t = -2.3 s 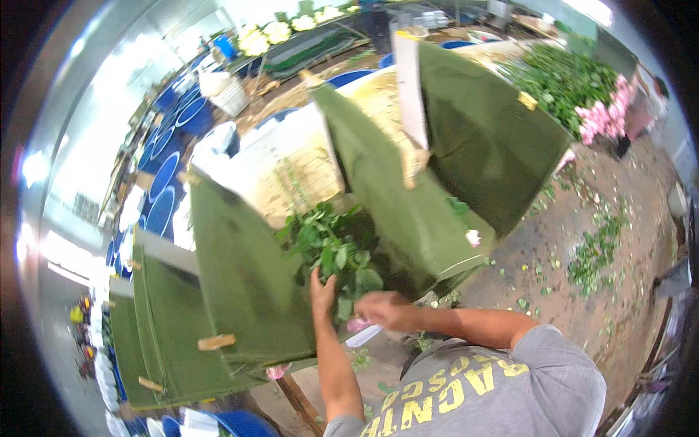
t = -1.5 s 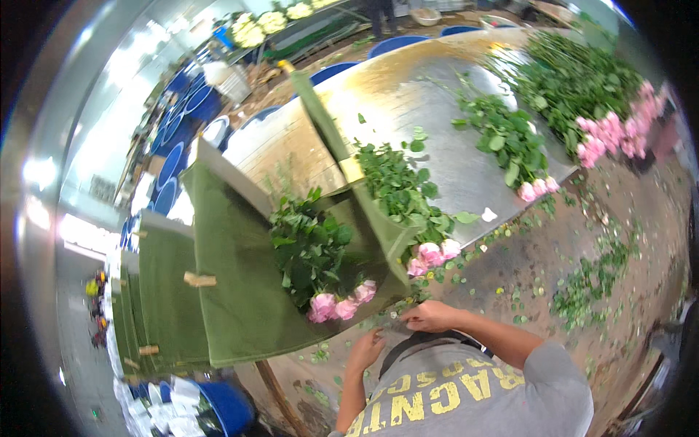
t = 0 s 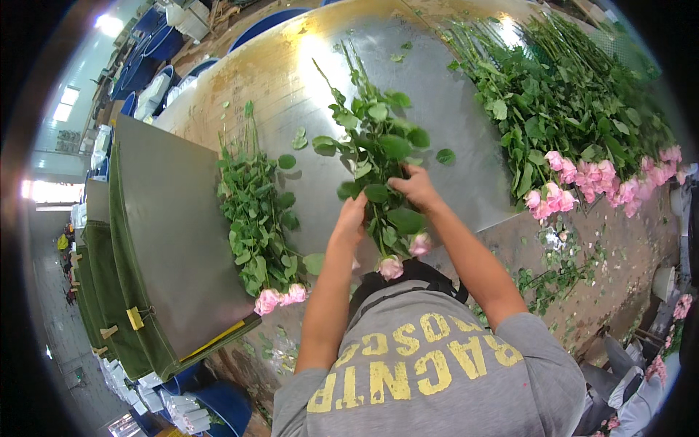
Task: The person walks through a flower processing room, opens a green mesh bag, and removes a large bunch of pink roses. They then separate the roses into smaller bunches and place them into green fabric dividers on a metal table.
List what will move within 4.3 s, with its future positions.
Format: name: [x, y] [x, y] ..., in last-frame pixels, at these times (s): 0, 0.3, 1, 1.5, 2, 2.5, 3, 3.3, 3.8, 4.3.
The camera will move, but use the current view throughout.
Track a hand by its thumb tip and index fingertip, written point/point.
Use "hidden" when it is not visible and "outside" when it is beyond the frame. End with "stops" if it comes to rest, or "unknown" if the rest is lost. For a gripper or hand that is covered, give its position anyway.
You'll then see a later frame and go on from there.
small bunch of pink roses: [380, 164] [362, 170] [359, 162] [340, 164] [349, 166] [349, 175] [328, 178] [348, 177] [324, 180] outside
left hand: [370, 189]/[377, 190] [359, 196]/[361, 190] [364, 202]/[367, 199] [352, 200]/[360, 199] [353, 199]/[358, 197] [362, 201]/[364, 199] [339, 210]/[342, 199] [347, 210]/[350, 205] [332, 212]/[334, 200] [172, 422]/[158, 406]
right hand: [391, 178]/[391, 166] [389, 171]/[393, 160] [390, 176]/[391, 169] [402, 175]/[403, 168] [386, 185]/[387, 173] [390, 193]/[390, 183] [381, 193]/[383, 183] [385, 207]/[386, 190] [388, 202]/[382, 186] [233, 373]/[198, 332]

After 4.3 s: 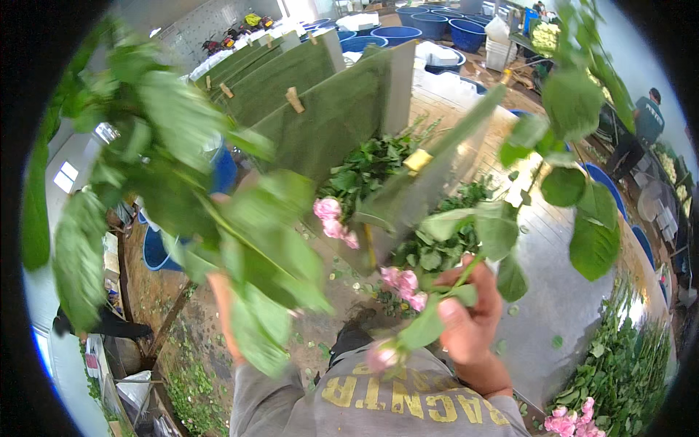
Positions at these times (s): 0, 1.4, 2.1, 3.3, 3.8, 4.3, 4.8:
small bunch of pink roses: [186, 186] [386, 180] [384, 160] hidden hidden hidden hidden
large leafy bunch of pink roses: hidden hidden hidden [600, 370] [601, 372] [603, 368] [581, 337]
left hand: [254, 228]/[263, 198] [297, 165]/[299, 163] [362, 163]/[361, 146] [309, 173]/[302, 166] [571, 307]/[568, 304] [594, 365]/[587, 362] [567, 323]/[562, 321]
right hand: [440, 308]/[459, 256] [374, 228]/[391, 215] [367, 316]/[366, 307] [509, 348]/[513, 343] [588, 378]/[591, 379] [594, 367]/[605, 363] [603, 362]/[614, 359]

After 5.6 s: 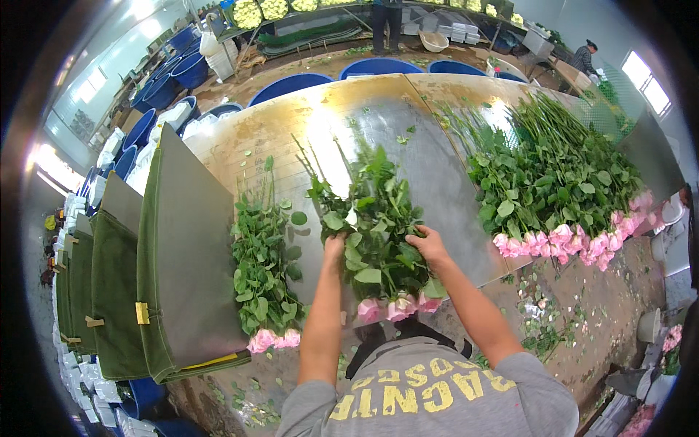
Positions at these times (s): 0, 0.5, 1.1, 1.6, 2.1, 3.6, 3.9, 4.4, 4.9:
handful of pink roses: hidden hidden hidden hidden hidden [302, 245] [300, 248] [281, 264] [280, 260]
left hand: [342, 231]/[344, 232] [343, 224]/[326, 215] [345, 223]/[347, 221] [362, 224]/[365, 226] [380, 217]/[380, 218] [319, 263]/[287, 245] [309, 271]/[291, 248] [291, 276]/[275, 255] [283, 272]/[269, 248]
right hand: [407, 237]/[409, 228] [412, 229]/[411, 216] [401, 248]/[407, 239] [383, 244]/[379, 235] [397, 242]/[395, 240] [386, 259]/[387, 238] stops

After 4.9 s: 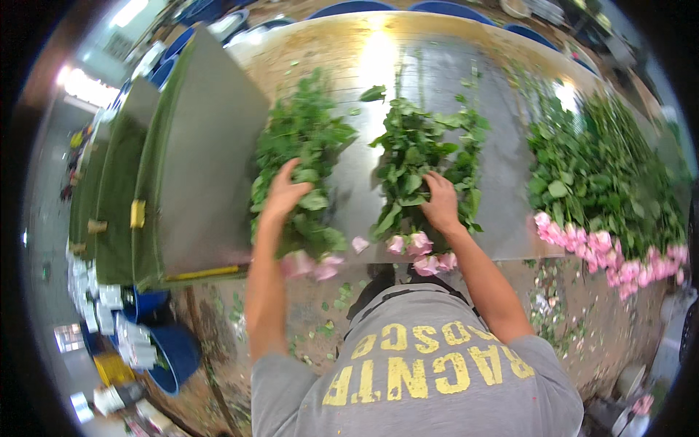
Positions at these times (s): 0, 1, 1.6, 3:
large leafy bunch of pink roses: [415, 169] [401, 166] [408, 161] [119, 251]
handful of pink roses: [308, 175] [282, 169] stops
left hand: [308, 187]/[298, 160] [388, 183]/[373, 159] [381, 207]/[366, 179] [128, 273]/[106, 250]
right hand: [425, 200]/[426, 177] [413, 199]/[432, 174] [444, 182]/[450, 170] [435, 171]/[439, 158]

